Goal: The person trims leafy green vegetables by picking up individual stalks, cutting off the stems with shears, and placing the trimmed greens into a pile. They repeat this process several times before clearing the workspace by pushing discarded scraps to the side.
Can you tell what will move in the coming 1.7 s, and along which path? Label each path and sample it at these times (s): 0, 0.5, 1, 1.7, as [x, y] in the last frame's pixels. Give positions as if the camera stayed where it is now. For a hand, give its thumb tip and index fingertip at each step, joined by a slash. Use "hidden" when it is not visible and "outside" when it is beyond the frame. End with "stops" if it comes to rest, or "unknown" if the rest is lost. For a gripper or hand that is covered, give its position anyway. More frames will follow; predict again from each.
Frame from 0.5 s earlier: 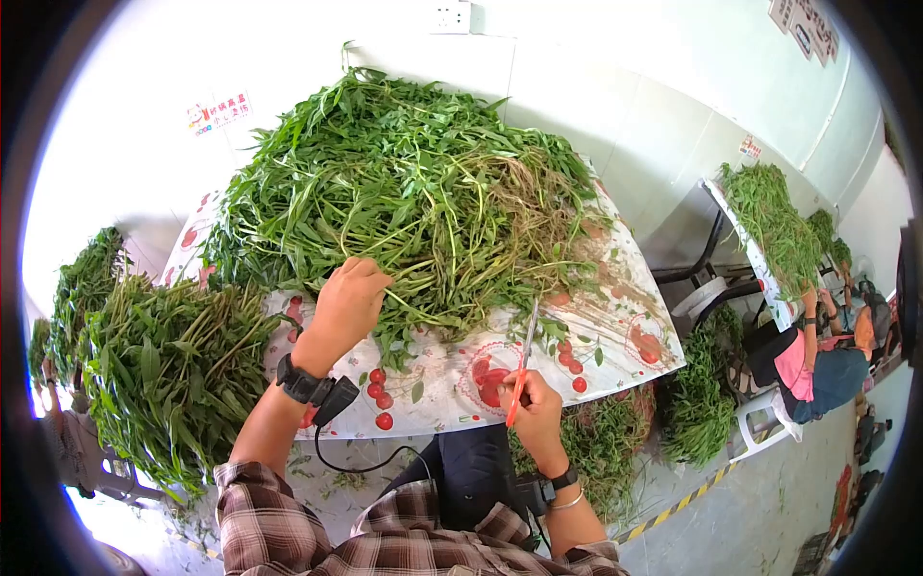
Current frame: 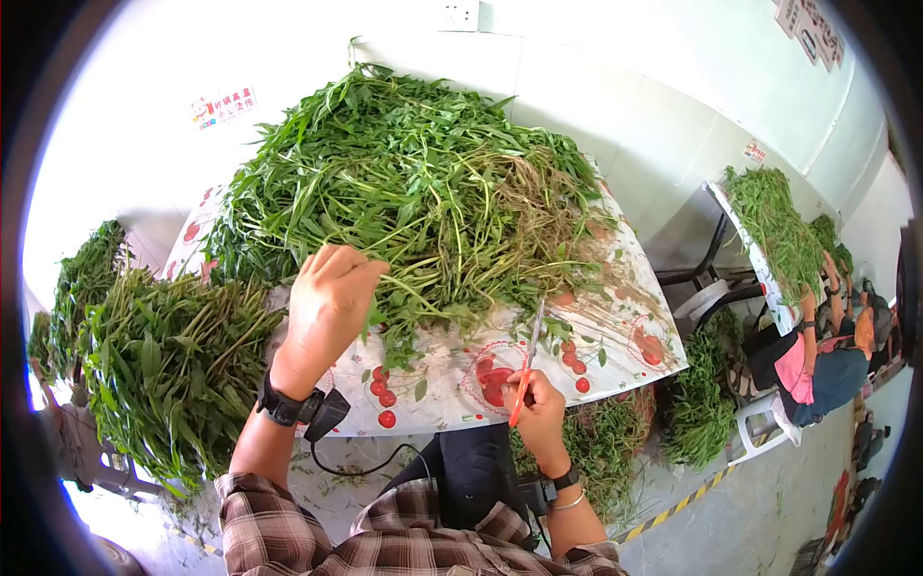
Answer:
leafy green stalk: [395, 282] [390, 303] [381, 283] [389, 300]
left hand: [371, 281]/[381, 272] [367, 303]/[372, 300] [356, 292]/[360, 283] [361, 305]/[372, 297]

